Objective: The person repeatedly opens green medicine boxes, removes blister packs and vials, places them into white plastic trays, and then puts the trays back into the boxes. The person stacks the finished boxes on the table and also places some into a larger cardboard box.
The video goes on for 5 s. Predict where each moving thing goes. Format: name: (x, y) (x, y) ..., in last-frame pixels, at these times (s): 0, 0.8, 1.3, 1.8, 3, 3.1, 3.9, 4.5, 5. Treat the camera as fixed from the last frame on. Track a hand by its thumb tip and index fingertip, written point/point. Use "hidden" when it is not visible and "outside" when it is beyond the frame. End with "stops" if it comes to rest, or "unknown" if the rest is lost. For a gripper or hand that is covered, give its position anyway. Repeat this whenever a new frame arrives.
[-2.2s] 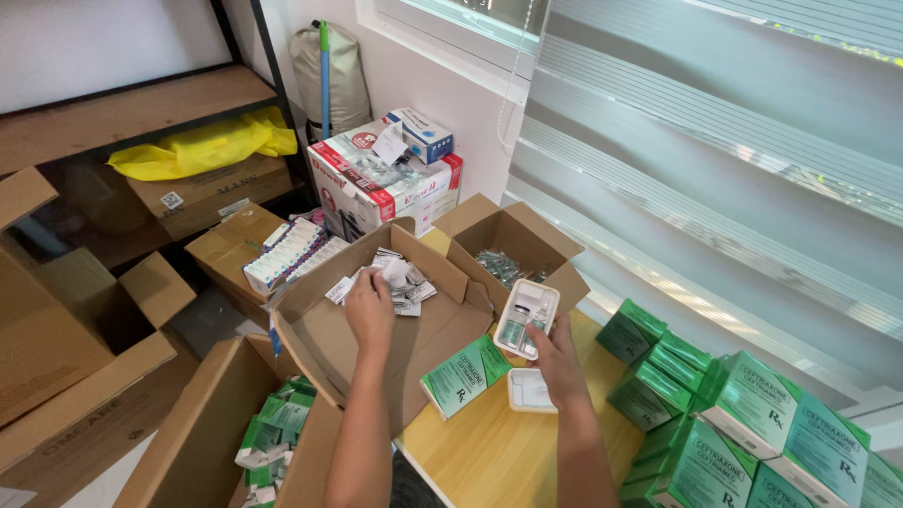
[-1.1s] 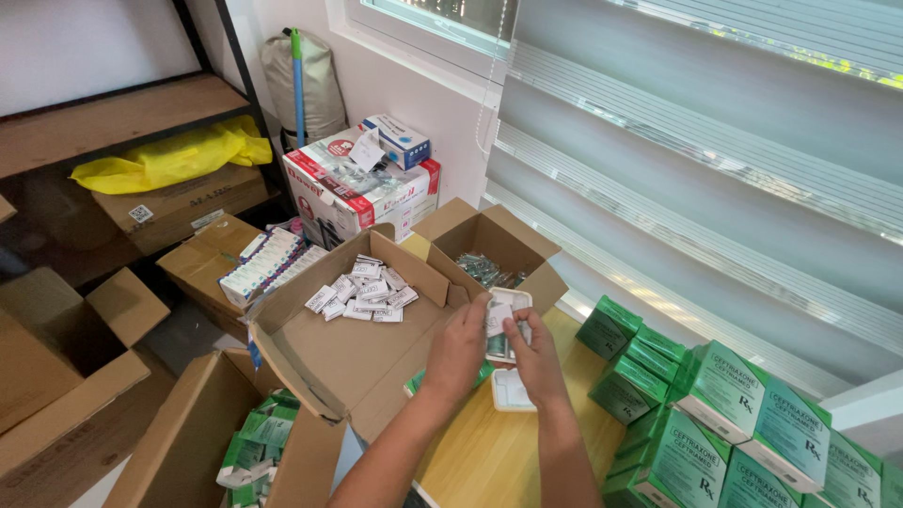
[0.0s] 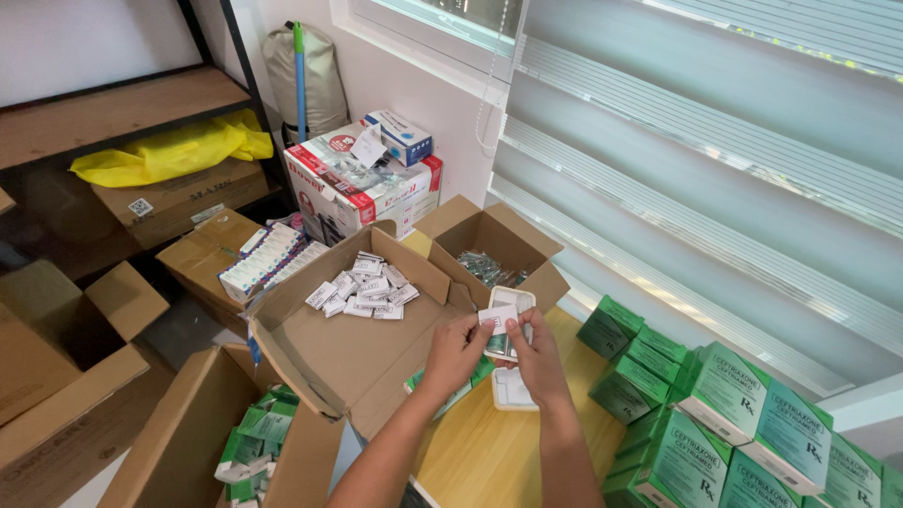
white plastic tray with vial and ampoule: (509, 323) (508, 319) (531, 318) (513, 311) (488, 333) (488, 336) (474, 350) hidden hidden
folded white paper leaflet: (498, 320) (513, 309) (538, 310) (514, 315) (497, 339) (497, 341) hidden hidden hidden
small green medicine box: (435, 384) (435, 384) (458, 367) (486, 349) (474, 340) (478, 343) (471, 360) (471, 357) (478, 366)
left hand: (491, 324)/(488, 327) (504, 321)/(490, 332) (480, 395)/(460, 334) (492, 373)/(463, 319) (485, 368)/(460, 309) (483, 370)/(463, 313) (481, 385)/(454, 310) (471, 394)/(479, 345) (483, 392)/(475, 339)
right hand: (512, 321)/(515, 331) (515, 314)/(524, 295) (540, 316)/(561, 301) (522, 315)/(549, 310) (485, 341)/(507, 329) (484, 342)/(504, 334) (472, 366)/(474, 332) (475, 385)/(484, 336) (481, 387)/(485, 350)

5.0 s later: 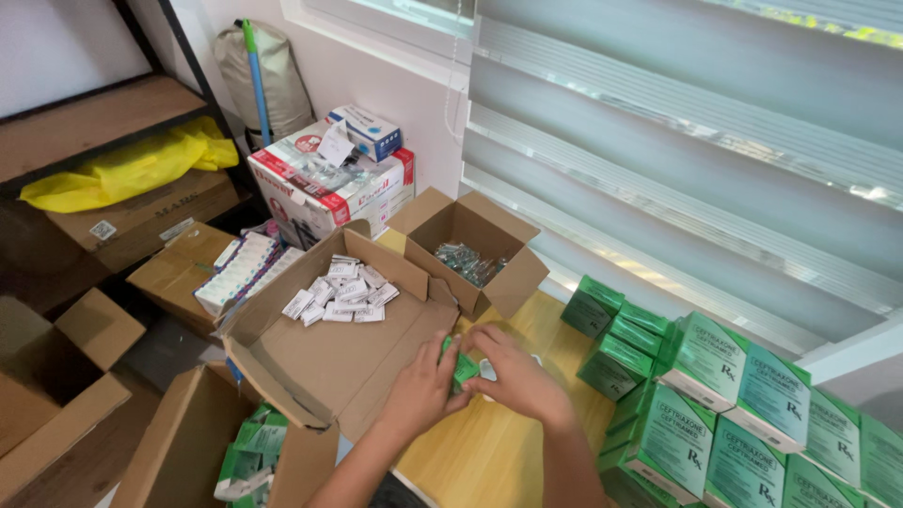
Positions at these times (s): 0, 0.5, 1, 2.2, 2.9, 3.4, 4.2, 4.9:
small green medicine box: (460, 365) (558, 311) (595, 315) (585, 331) stops
white plastic tray: (495, 374) (495, 374) hidden (479, 382) (471, 387) (476, 392) (481, 390) (471, 371)
white plastic tray: (495, 371) (495, 371) hidden (481, 381) (478, 387) (483, 393) (489, 391) (477, 372)
left hand: (471, 388)/(457, 337) (570, 352)/(588, 307) (578, 326)/(605, 299) (474, 422)/(462, 361) (485, 419)/(487, 364) (486, 424)/(486, 368) (485, 422)/(495, 369) (484, 396)/(457, 338)
right hand: (467, 385)/(467, 347) (546, 370)/(564, 337) (512, 393)/(522, 354) (486, 407)/(497, 358) (506, 406)/(503, 409) (501, 409)/(498, 414) (507, 407)/(508, 410) (499, 414)/(498, 405)

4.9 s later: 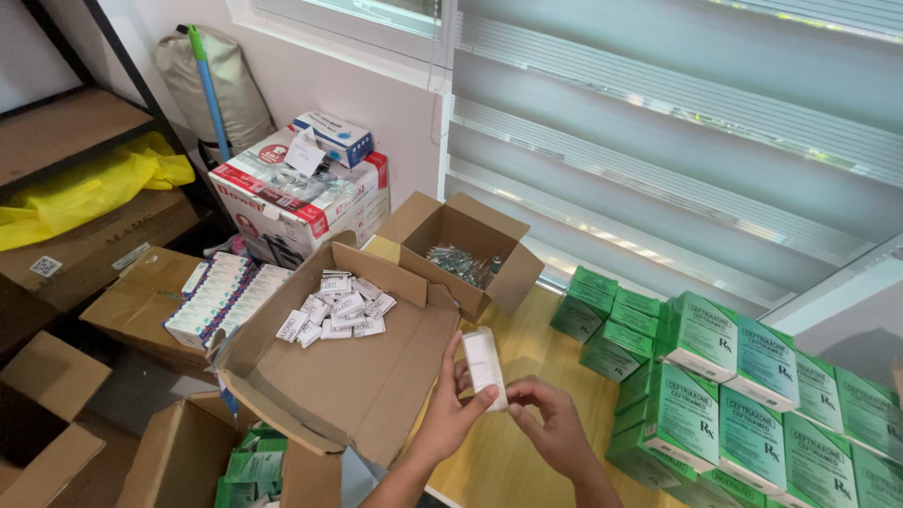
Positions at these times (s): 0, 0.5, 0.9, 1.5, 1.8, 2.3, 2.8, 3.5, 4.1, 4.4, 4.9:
white plastic tray: (483, 370) (489, 374) (494, 369) (491, 369) (486, 370) (475, 377) (485, 381) (429, 376) (499, 411) (533, 406) (533, 406)
white plastic tray: (490, 370) (497, 374) (503, 371) (499, 371) (492, 371) (485, 377) (495, 380) (538, 377) (540, 412) outside hidden
left hand: (492, 390)/(456, 335) (497, 399)/(463, 334) (508, 402)/(472, 333) (502, 399)/(466, 333) (512, 400)/(469, 335) (499, 403)/(458, 344) (506, 417)/(469, 338) (457, 400)/(414, 343) (498, 412)/(501, 389) outside/(580, 457) (376, 469)/(387, 434)
right hand: (509, 407)/(507, 398) (512, 404)/(508, 408) (511, 402)/(513, 406) (514, 399)/(517, 399) (503, 406)/(508, 406) (500, 407)/(503, 412) (505, 417)/(503, 403) (567, 370)/(560, 375) (525, 473)/(532, 446) outside (533, 484)/(544, 470)

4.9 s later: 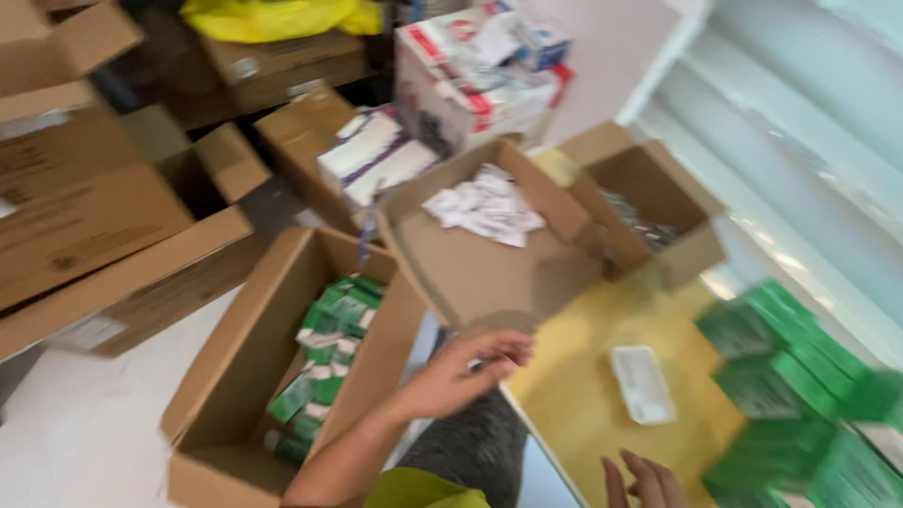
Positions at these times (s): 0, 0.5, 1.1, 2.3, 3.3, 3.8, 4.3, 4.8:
white plastic tray: (642, 384) (642, 384) (642, 384) (642, 384) (642, 384) (642, 384) (642, 384) (663, 382)
small green medicine box: hidden hidden (318, 423) (369, 312) (689, 370) (634, 367) (623, 384) (602, 355)
left hand: (514, 368)/(530, 344) (262, 333)/(268, 326) (317, 411)/(318, 411) (322, 335)/(272, 296) (687, 445)/(707, 389) (662, 404)/(664, 346) (640, 426)/(649, 359) (630, 351)/(605, 315)
right hand: (607, 457)/(626, 453) (315, 380)/(321, 369) (325, 413)/(333, 406) (393, 348)/(400, 336) (704, 404)/(741, 372) (677, 388)/(705, 368) (687, 410)/(689, 397) (659, 429)/(700, 389)

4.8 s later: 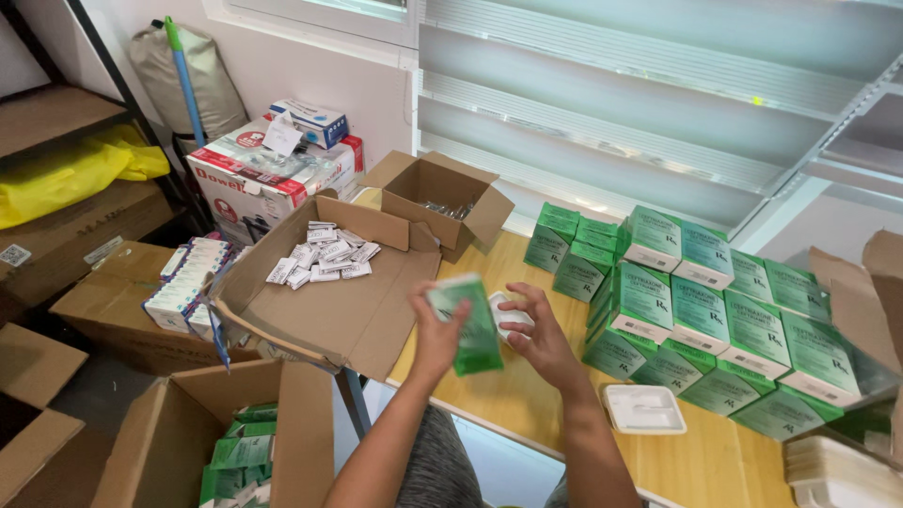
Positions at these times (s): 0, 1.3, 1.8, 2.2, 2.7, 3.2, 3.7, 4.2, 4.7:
white plastic tray: (511, 315) (487, 302) (417, 257) (412, 257) (411, 261) (417, 262) (431, 270) (431, 280) (427, 281)
small green medicine box: (467, 325) (444, 314) stops
clear glass ampoule: hidden hidden hidden hidden hidden hidden (432, 215) (430, 258) (435, 275)
left hand: (465, 300)/(436, 287) (442, 269)/(469, 272) (380, 234)/(415, 226) (362, 240)/(397, 220) (365, 242)/(402, 224) (372, 240)/(411, 225) (388, 242)/(421, 232) (417, 250)/(419, 233) (431, 267)/(420, 255)
right hand: (505, 336)/(511, 293) (515, 299)/(506, 297) (464, 184)/(460, 179) (468, 187)/(470, 191) (466, 193)/(467, 194) (464, 187)/(464, 188) (443, 193)/(442, 193) (426, 230)/(428, 230) (423, 196)/(435, 186)

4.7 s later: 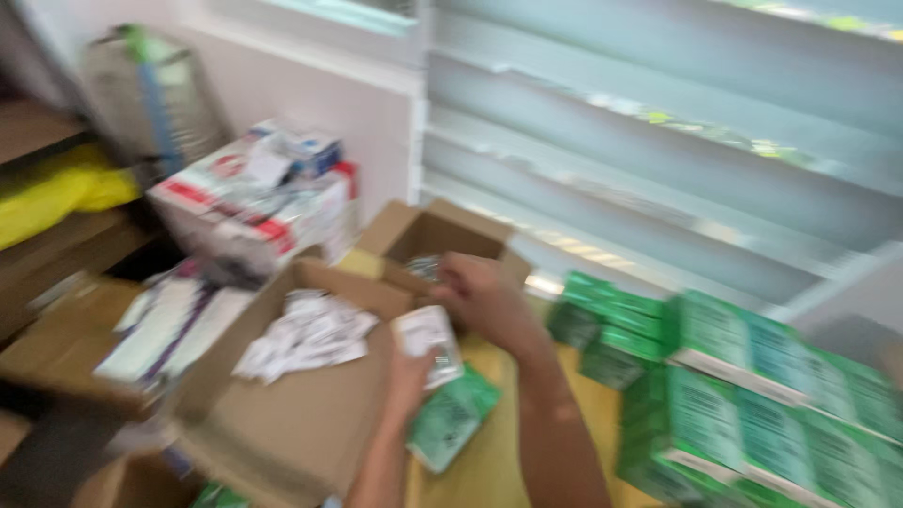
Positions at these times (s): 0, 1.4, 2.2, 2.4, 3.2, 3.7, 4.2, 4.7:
white plastic tray: (429, 346) (742, 462) (703, 440) (689, 463) (589, 488) (544, 456) (519, 411) (511, 422)
clear glass ampoule: (442, 356) hidden (722, 465) (706, 480) (605, 506) (556, 467) (527, 421) (522, 430)
glass vial with dark cap: hidden hidden outside outside (596, 503) (532, 472) (509, 422) (502, 432)
left hand: (437, 348)/(423, 328) (767, 457)/(754, 440) (690, 417)/(710, 406) (655, 417)/(691, 417) (551, 430)/(598, 440) (510, 419)/(541, 415) (413, 358)/(404, 341) (362, 328)/(360, 323)
right hand: (433, 294)/(449, 281) outside outside outside outside/(604, 498) (567, 484)/(584, 442) (538, 413)/(527, 394) (533, 421)/(522, 406)

